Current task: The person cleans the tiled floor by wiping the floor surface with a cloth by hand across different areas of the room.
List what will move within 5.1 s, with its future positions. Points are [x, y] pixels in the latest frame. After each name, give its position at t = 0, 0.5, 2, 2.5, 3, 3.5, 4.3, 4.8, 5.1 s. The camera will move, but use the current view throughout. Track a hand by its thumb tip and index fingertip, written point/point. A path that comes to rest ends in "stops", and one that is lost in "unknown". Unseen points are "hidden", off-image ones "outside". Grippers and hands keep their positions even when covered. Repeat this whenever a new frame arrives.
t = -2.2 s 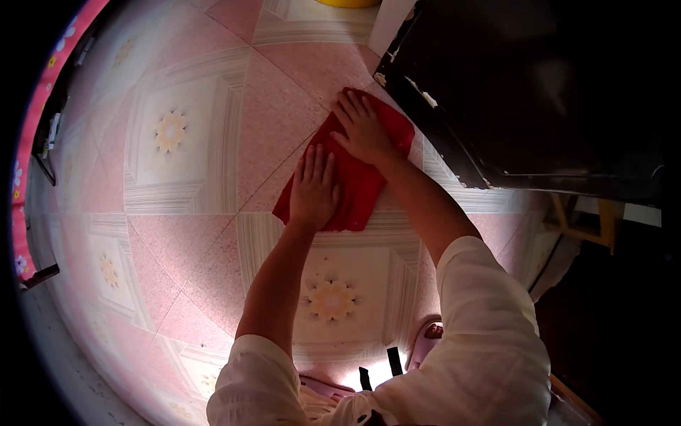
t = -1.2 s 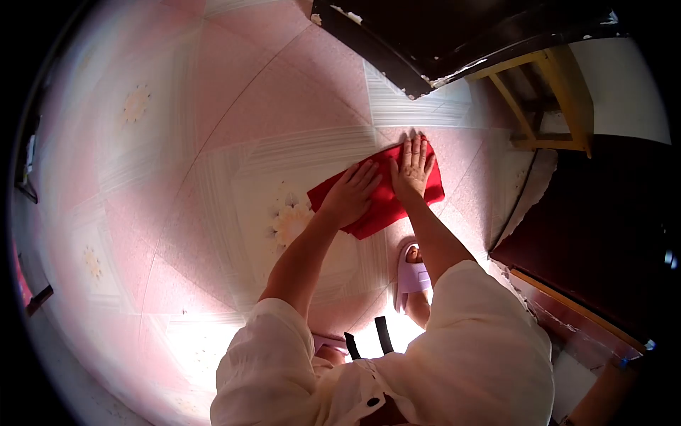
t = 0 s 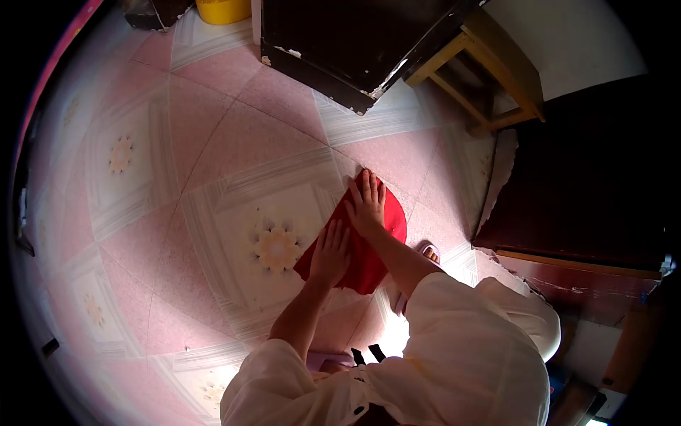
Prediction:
red cloth: [356, 236] [356, 199] [403, 133] [408, 133] [417, 142] [421, 139] [425, 125] [430, 107] [432, 102]
left hand: [350, 251]/[346, 228] [346, 211]/[337, 187] [395, 145]/[387, 125] [402, 145]/[396, 124] [414, 155]/[410, 134] [415, 154]/[412, 132] [425, 135]/[418, 115] [432, 117]/[422, 100] [435, 112]/[426, 93]
right hand: [346, 202]/[351, 177] [328, 163]/[332, 138] [379, 102]/[380, 86] [395, 106]/[398, 89] [411, 117]/[417, 101] [412, 113]/[422, 97] [414, 97]/[422, 85] [414, 77]/[417, 67] unknown

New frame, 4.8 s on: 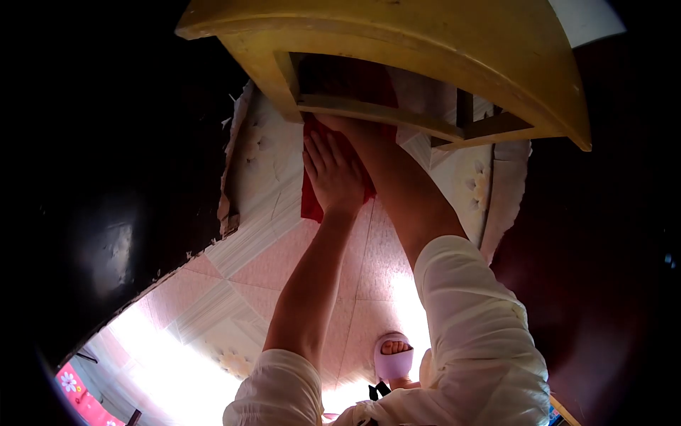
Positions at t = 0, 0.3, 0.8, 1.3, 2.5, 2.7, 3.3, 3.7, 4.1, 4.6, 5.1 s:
red cloth: [347, 138] [348, 127] [380, 142] [388, 158] [405, 234] [408, 232] [404, 236] [408, 234] [417, 224] [444, 183] [465, 157]
yellow wooden stool: [388, 55] [388, 55] [388, 55] [388, 55] [388, 55] [388, 56] [375, 54] [369, 49] stops
left hand: [354, 158]/[327, 134] [361, 142]/[331, 116] [377, 137]/[375, 108] [383, 161]/[381, 130] [395, 253]/[397, 223] [395, 254]/[397, 224] [395, 254]/[397, 224] [394, 254]/[396, 223] [406, 245]/[406, 215] [438, 222]/[434, 189] [445, 199]/[439, 165]

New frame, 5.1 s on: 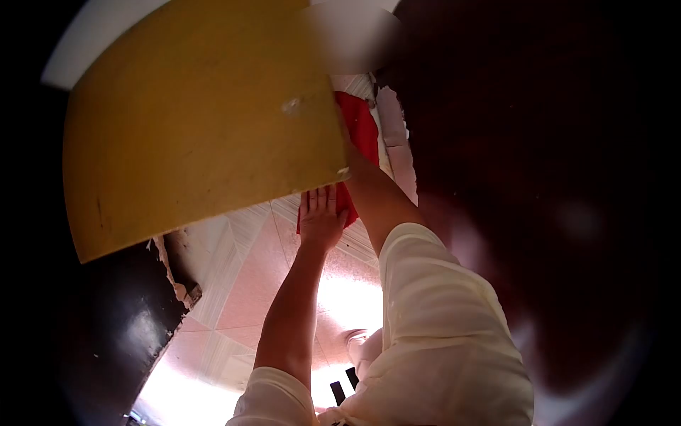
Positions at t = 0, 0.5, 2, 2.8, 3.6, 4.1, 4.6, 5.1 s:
red cloth: [349, 162] [341, 164] [348, 144] [349, 187] [337, 291] [299, 357] [301, 349] [301, 348]
left hand: [346, 209]/[329, 180] [347, 209]/[329, 178] [351, 181]/[338, 156] [351, 224]/[340, 194] [318, 309]/[321, 289] [282, 364]/[284, 351] [292, 353]/[287, 339] [293, 356]/[288, 340]
right hand: [305, 117]/[298, 100] [308, 126]/[304, 103] [339, 94]/[347, 92] [351, 132]/[355, 133] [376, 259]/[380, 256] [330, 320]/[342, 321] [375, 203]/[372, 177] [373, 332]/[372, 322]

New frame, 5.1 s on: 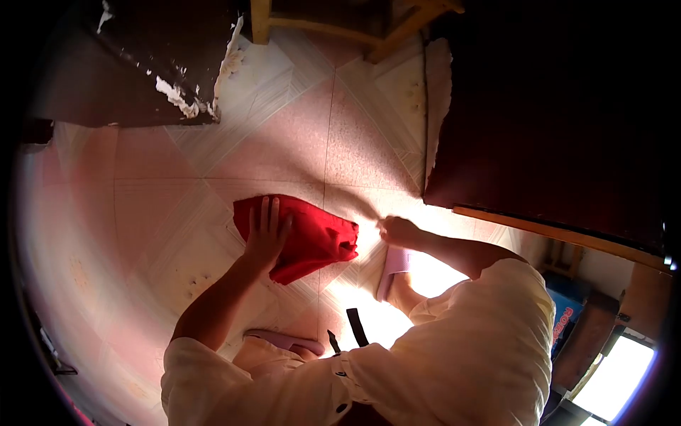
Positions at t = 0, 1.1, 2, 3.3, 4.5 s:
red cloth: [298, 234] [301, 235] [329, 159] [384, 94] [293, 260]
left hand: [280, 250]/[289, 214] [279, 269]/[282, 230] [326, 167]/[316, 140] [390, 96]/[387, 75] [282, 264]/[288, 240]
right hand: [383, 231]/[381, 223] [345, 185]/[347, 175] [316, 121]/[323, 94] [400, 59]/[412, 51] [318, 219]/[343, 203]

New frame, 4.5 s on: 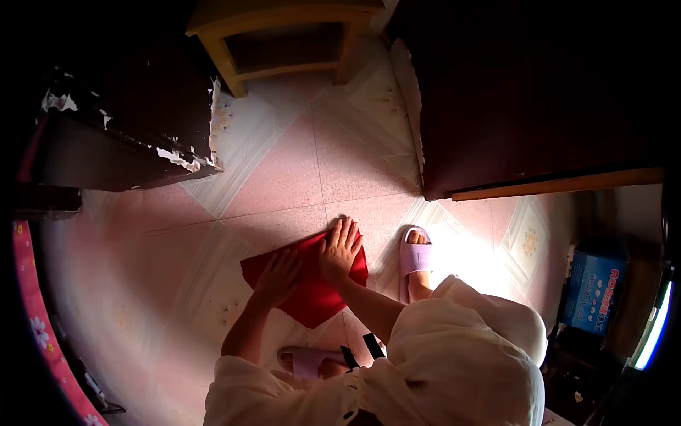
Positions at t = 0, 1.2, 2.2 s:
left hand: [299, 282]/[301, 260] [237, 273]/[236, 272] [260, 295]/[259, 291]
right hand: [325, 236]/[344, 217] [332, 214]/[327, 209] [346, 235]/[340, 234]

